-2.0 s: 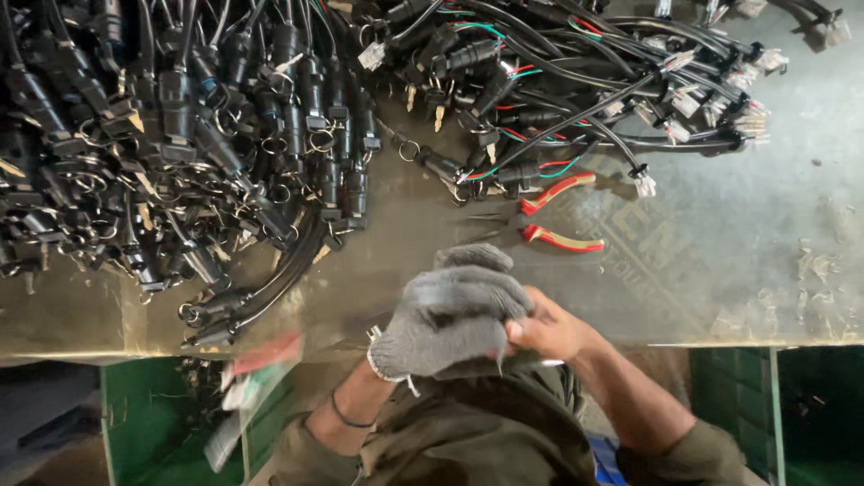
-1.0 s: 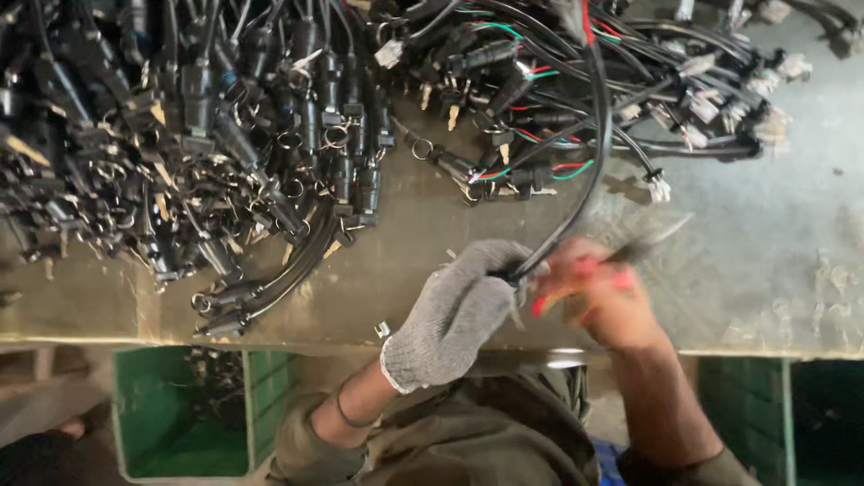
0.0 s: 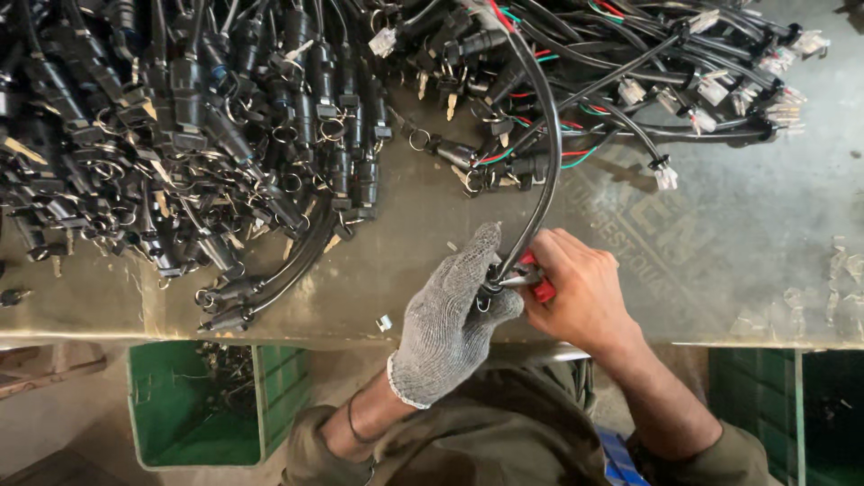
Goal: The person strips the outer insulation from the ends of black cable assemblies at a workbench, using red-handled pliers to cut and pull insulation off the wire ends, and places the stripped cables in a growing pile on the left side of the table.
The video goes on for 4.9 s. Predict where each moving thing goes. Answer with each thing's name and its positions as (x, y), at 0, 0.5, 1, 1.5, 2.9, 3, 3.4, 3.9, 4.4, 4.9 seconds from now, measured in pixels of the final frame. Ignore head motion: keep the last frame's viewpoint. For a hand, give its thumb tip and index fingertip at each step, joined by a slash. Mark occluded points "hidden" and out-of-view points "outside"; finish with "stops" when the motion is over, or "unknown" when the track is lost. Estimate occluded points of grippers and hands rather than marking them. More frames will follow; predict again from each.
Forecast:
red-handled needle-nose pliers: (532, 275) (541, 284) (527, 283) (526, 268) (565, 210) stops
black key-switch cable assembly: (537, 216) (552, 223) (560, 235) (557, 214) hidden hidden hidden hidden hidden hidden
black key-switch cable assembly: (540, 126) (540, 126) (540, 126) (540, 126) (489, 263) (498, 270) (596, 329) (506, 191) (432, 275) (455, 220)
left hand: (515, 307)/(491, 241) (500, 289)/(502, 241) (504, 318)/(498, 241) (496, 291)/(481, 224) (415, 229)/(431, 206) (433, 238)/(449, 216) (599, 338)/(613, 315) (485, 229)/(508, 218) (501, 287)/(483, 244) (528, 270)/(508, 237)
right hand: (525, 289)/(531, 257) (523, 290)/(544, 272) (512, 282)/(522, 262) (522, 279)/(531, 256) (504, 281)/(514, 278) (494, 277)/(508, 276) (743, 303)/(640, 303) (584, 200)/(565, 167) (531, 269)/(523, 228) (549, 276)/(533, 240)

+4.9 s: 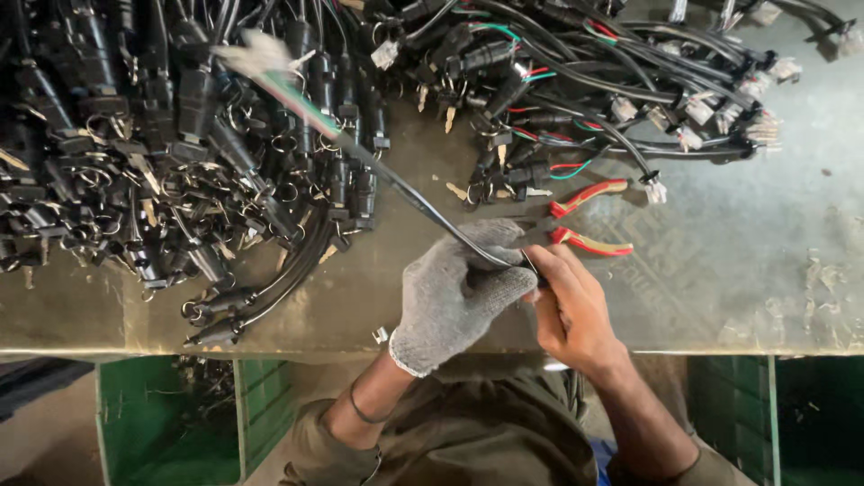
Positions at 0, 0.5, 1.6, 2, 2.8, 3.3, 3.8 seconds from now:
red-handled needle-nose pliers: (560, 223) (560, 223) (558, 223) (583, 266) (538, 285) (546, 299) (528, 310)
black key-switch cable assembly: (456, 232) (483, 202) (487, 167) (563, 207) (551, 215) (560, 236) (547, 225)
left hand: (526, 281)/(506, 249) (513, 290)/(505, 266) (474, 254)/(486, 233) (495, 276)/(521, 256) (526, 322)/(502, 241) (525, 322)/(507, 257) (493, 304)/(495, 245)
right hand: (544, 286)/(529, 251) (527, 283)/(513, 279) (530, 268)/(560, 202) (545, 272)/(540, 258) (533, 298)/(534, 266) (537, 301)/(551, 285) (508, 315)/(528, 296)

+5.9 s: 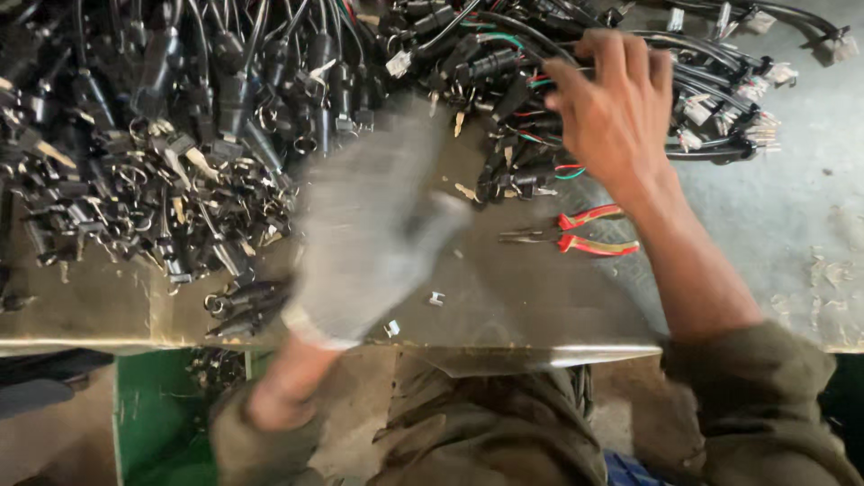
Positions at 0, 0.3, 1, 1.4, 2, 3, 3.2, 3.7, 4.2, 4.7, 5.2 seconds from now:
black key-switch cable assembly: (567, 57) (604, 27) (482, 272) (484, 269) (642, 340) (431, 262) (443, 246) (447, 228) (467, 207) (484, 192) (495, 203)
left hand: (426, 198)/(385, 140) (479, 219)/(451, 140) (513, 288)/(507, 272) (433, 257)/(439, 231) (591, 365)/(598, 350) (519, 277)/(507, 234) (521, 279)/(505, 222) (521, 277)/(507, 245) (511, 279)/(512, 230) (518, 283)/(529, 246) (521, 281)/(530, 269)
right hand: (560, 100)/(562, 70) (634, 67)/(617, 67) (545, 278)/(539, 262) (494, 289)/(494, 273) (846, 263)/(805, 305) (547, 272)/(528, 236) (540, 281)/(534, 244) (528, 284)/(519, 253) (530, 281)/(512, 261) (518, 276)/(509, 266) (527, 282)/(500, 284)

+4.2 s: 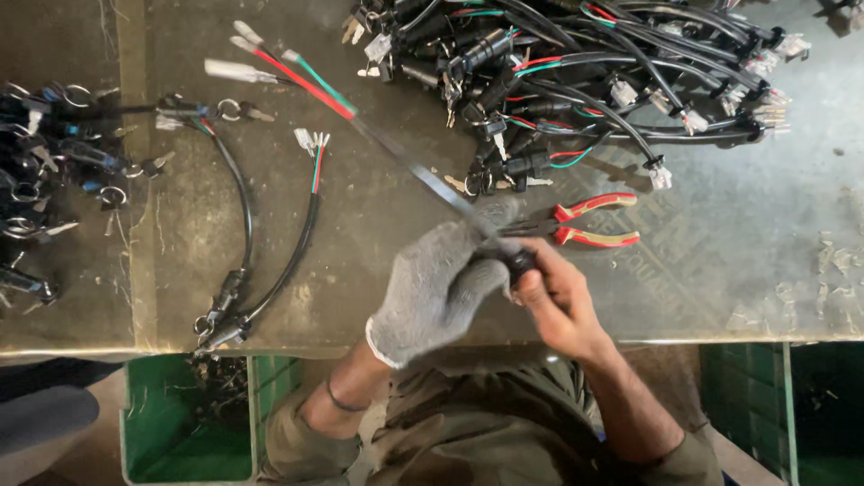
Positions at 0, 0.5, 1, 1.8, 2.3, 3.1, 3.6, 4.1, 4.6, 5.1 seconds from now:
red-handled needle-nose pliers: (566, 225) (566, 225) (566, 225) (620, 225) (548, 265) (544, 281) (536, 281) (525, 269) (574, 202) (574, 202)
black key-switch cable assembly: (456, 203) (475, 185) (486, 196) (569, 192) (570, 222) (556, 212) (568, 232) (540, 210) (207, 90) (207, 90)
black key-switch cable assembly: (581, 58) (581, 58) (581, 58) (581, 58) (581, 58) (581, 58) (581, 58) (581, 58) (585, 60) (584, 204)
left hand: (506, 276)/(505, 225) (512, 281)/(523, 241) (516, 278)/(525, 264) (509, 271)/(528, 248) (500, 277)/(521, 247) (490, 295)/(492, 245) (508, 332)/(504, 256) (492, 293)/(472, 230) (408, 218)/(364, 151) (525, 300)/(533, 267)
right hand: (525, 276)/(507, 254) (514, 267)/(504, 257) (523, 273)/(496, 275) (578, 244)/(580, 222) (533, 263)/(548, 245) (537, 290)/(552, 273) (516, 277)/(517, 254) (512, 271)/(528, 251) (569, 71)/(556, 53) (611, 195)/(569, 200)

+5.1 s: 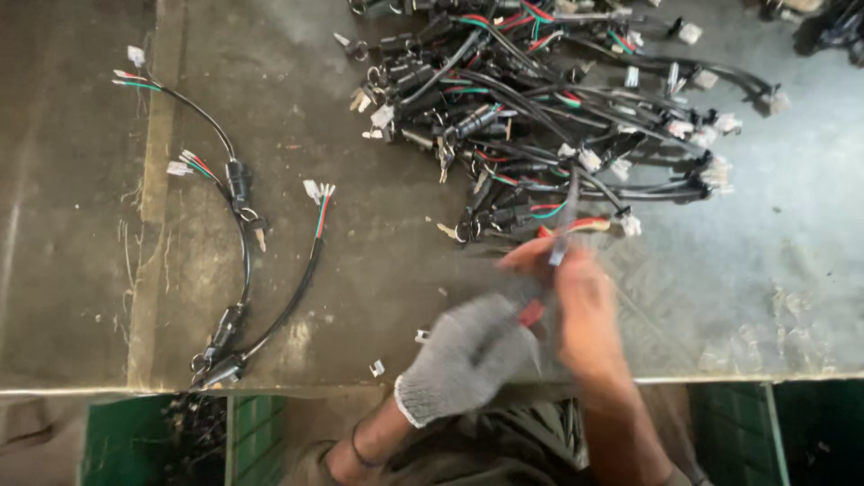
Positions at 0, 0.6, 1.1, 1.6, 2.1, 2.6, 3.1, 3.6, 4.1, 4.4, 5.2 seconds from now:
red-handled needle-nose pliers: (556, 239) (556, 239) (556, 239) (556, 239) (556, 239) (556, 239) (556, 239) (556, 239) (556, 239) (548, 246) (530, 315)
black key-switch cable assembly: (560, 250) (477, 309) (613, 355) (486, 232) (425, 310) (434, 286) (467, 243) (434, 334) (484, 216) (486, 223) (551, 280)
left hand: (512, 340)/(518, 309) (427, 282)/(445, 273) (578, 387)/(582, 381) (473, 285)/(485, 264) (490, 321)/(478, 296) (502, 328)/(488, 290) (505, 321)/(503, 287) (495, 373)/(509, 346) (504, 301)/(507, 271) (478, 289)/(487, 270) (503, 352)/(503, 277)
right hand: (584, 243)/(549, 248) (479, 329)/(488, 322) (779, 279)/(693, 332) (532, 264)/(528, 247) (518, 309)/(504, 278) (508, 326)/(505, 294) (515, 320)/(502, 308) (508, 362)/(477, 333) (519, 297)/(508, 280) (515, 290)/(549, 231) (506, 308)/(531, 303)

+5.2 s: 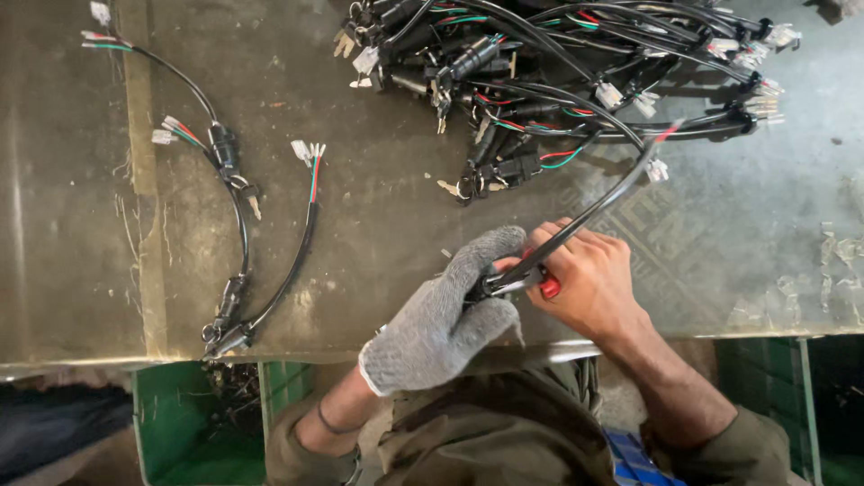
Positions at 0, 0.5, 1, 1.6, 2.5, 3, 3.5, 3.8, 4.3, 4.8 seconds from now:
red-handled needle-nose pliers: (537, 277) (530, 281) (535, 282) (524, 289) (543, 294) (543, 223) (552, 219) stops
black key-switch cable assembly: (560, 238) (546, 217) (558, 219) (565, 225) (586, 284) (308, 188) (236, 127) stops
black key-switch cable assembly: hidden hidden hidden hidden hidden hidden (546, 30) (544, 224) (517, 291) (509, 266)
left hand: (509, 316)/(508, 236) (510, 305)/(490, 235) (506, 300)/(494, 242) (499, 315)/(492, 244) (517, 345)/(532, 272) (325, 249)/(293, 189) (440, 230)/(417, 171) (475, 248)/(426, 192) (484, 264)/(492, 238) (483, 276)/(502, 263)
right hand: (516, 267)/(542, 260) (520, 287)/(523, 259) (527, 294)/(537, 272) (502, 287)/(519, 269) (500, 285)/(528, 274) (531, 224)/(552, 172) outside (638, 161)/(612, 149) (545, 268)/(548, 252) (508, 279)/(523, 276)

